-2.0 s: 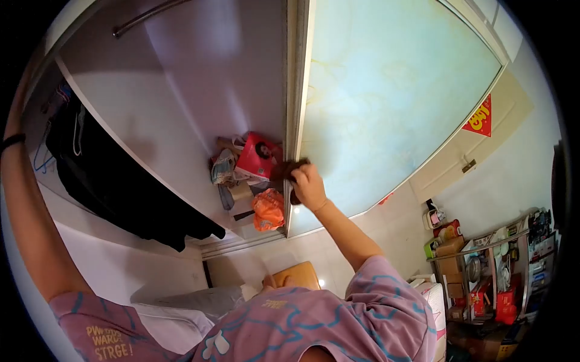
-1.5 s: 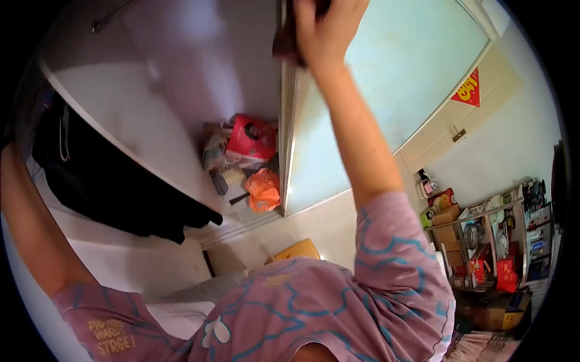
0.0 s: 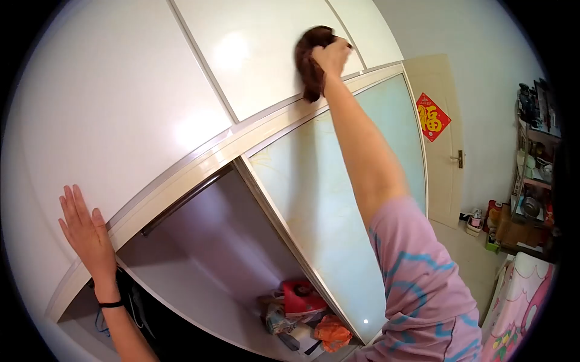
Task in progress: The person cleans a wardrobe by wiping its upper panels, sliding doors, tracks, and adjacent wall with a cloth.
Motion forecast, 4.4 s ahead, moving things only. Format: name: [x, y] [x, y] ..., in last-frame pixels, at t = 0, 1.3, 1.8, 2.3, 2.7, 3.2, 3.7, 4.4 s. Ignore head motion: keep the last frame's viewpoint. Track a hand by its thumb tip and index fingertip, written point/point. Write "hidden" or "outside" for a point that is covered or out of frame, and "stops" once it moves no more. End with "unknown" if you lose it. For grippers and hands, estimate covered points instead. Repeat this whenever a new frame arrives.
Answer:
brown cleaning cloth: [311, 56] [228, 19] [344, 50] [275, 84] [351, 65] [313, 38] [382, 74] [358, 116]
left hand: [92, 210]/[74, 187] [104, 146]/[87, 123] [103, 153]/[88, 125] [103, 149]/[88, 123] [103, 149]/[89, 123] [97, 154]/[83, 129] [102, 145]/[82, 125] [97, 147]/[83, 124]
right hand: [322, 46]/[331, 40] outside [334, 45]/[336, 35] [278, 82]/[269, 72] [345, 60]/[346, 61] [322, 20]/[322, 19] [375, 64]/[378, 68] [359, 116]/[356, 105]

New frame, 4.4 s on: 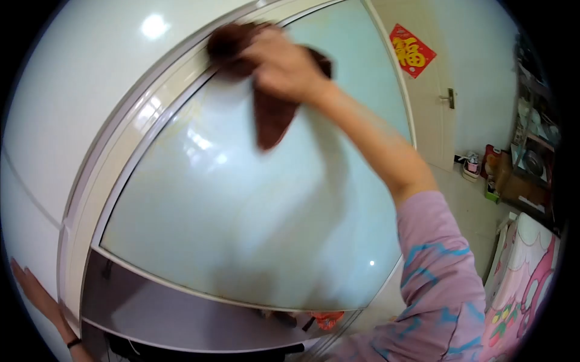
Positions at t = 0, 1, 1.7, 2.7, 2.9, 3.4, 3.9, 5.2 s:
brown cleaning cloth: [258, 72] [229, 292] [277, 303] [302, 311] [312, 308] [337, 335] outside outside
right hand: [261, 72]/[246, 55] [225, 286]/[209, 278] [281, 307]/[271, 305] [308, 320]/[304, 314] [317, 314]/[314, 311] [319, 324]/[328, 323] outside outside

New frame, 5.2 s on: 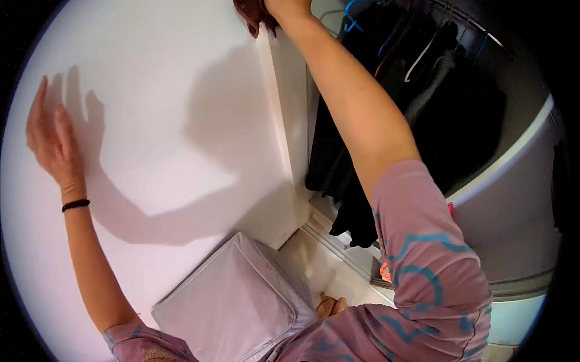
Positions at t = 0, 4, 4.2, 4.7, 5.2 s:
brown cleaning cloth: [254, 14] hidden [404, 321] [454, 318] hidden

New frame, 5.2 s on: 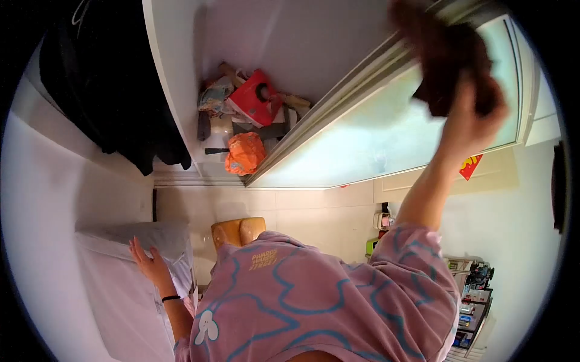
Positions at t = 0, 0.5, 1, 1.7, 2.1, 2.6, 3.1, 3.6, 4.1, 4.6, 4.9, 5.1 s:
brown cleaning cloth: [448, 62] [369, 94] [341, 112] [349, 107] [436, 34] [330, 77] outside [289, 108] [375, 25] [412, 61] [317, 144] [372, 105]
pale blue patterned sliding door: hidden hidden [376, 65] [381, 38] [355, 47] [372, 24] [356, 68] [364, 46] [359, 49] [358, 53] [367, 35] [363, 37]
left hand: [150, 249]/[136, 237] [215, 173]/[212, 157] [362, 33]/[362, 51] [326, 19]/[334, 36] [321, 21]/[326, 31] [319, 20]/[327, 30] [326, 23]/[335, 34] [310, 19]/[332, 30] [313, 21]/[329, 30] [307, 22]/[326, 30] [303, 21]/[323, 28] [298, 22]/[317, 29]
right hand: [449, 74]/[469, 72] [357, 102]/[380, 95] [327, 118]/[349, 115] [336, 117]/[357, 112] [430, 37]/[463, 32] [325, 84]/[339, 65] unknown

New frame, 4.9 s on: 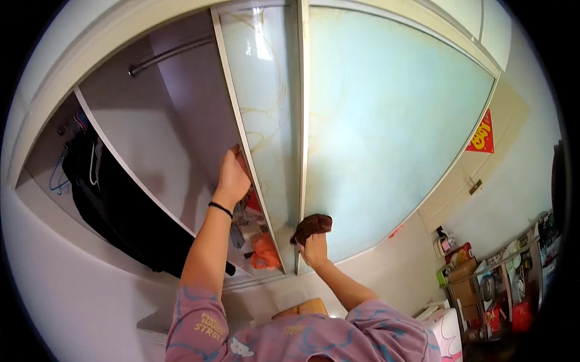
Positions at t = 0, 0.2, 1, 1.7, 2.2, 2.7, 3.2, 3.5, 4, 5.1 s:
brown cleaning cloth: [312, 227] [328, 177] [315, 203] [257, 170] [280, 232] [298, 239] [299, 241] [299, 241] [299, 246] [238, 234]
pale blue patterned sliding door: [268, 136] [270, 137] [268, 168] [255, 210] [255, 210] [272, 193] [279, 190] [279, 193] [275, 191] [257, 160]
left hand: [235, 145]/[253, 141] [234, 147]/[252, 142] [228, 147]/[245, 141] [212, 256]/[227, 253] [213, 300]/[223, 298] [266, 186]/[253, 172] [263, 186]/[250, 179] [247, 190]/[233, 177] [194, 289]/[183, 282] [187, 340]/[180, 334]
right hand: [299, 236]/[301, 226] [299, 186]/[310, 168] [298, 216]/[298, 201] [243, 117]/[230, 100] [285, 241]/[275, 237] [300, 234]/[297, 227] [301, 233]/[295, 226] [303, 234]/[296, 226] [302, 235]/[292, 228] [241, 218]/[229, 211]

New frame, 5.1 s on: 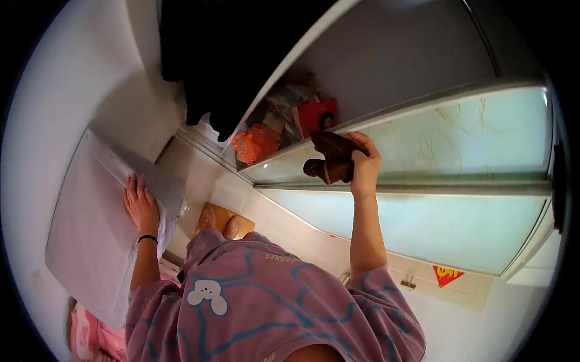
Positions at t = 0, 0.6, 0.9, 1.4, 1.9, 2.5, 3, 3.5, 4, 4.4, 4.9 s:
brown cleaning cloth: [333, 157] [312, 133] [311, 141] [255, 188] [179, 244] [225, 241] [301, 243] [315, 249] [305, 261] [302, 246] [274, 216]
pale blue patterned sliding door: [421, 147] [398, 141] [398, 145] [295, 201] stops
wooden chair: [224, 222] [224, 222] [224, 222] [224, 222] [224, 222] [224, 222] [224, 222] [218, 255] [218, 257] [219, 271] [226, 272]
left hand: [144, 190]/[140, 176] [151, 191]/[148, 177] [157, 195]/[154, 180] [157, 194]/[154, 180] [214, 305]/[210, 308] [216, 292]/[209, 296] [211, 291]/[204, 291] [215, 290]/[208, 290] [234, 299]/[231, 297] [234, 315]/[231, 311] [232, 306]/[225, 310]
right hand: [354, 153]/[351, 135] [334, 125]/[331, 106] [331, 132]/[330, 108] [268, 177]/[252, 162] [175, 222]/[172, 232] [230, 238]/[232, 239] [303, 235]/[299, 236] [317, 242]/[313, 241] [308, 254]/[305, 252] [305, 239]/[301, 238] [273, 207]/[268, 201]

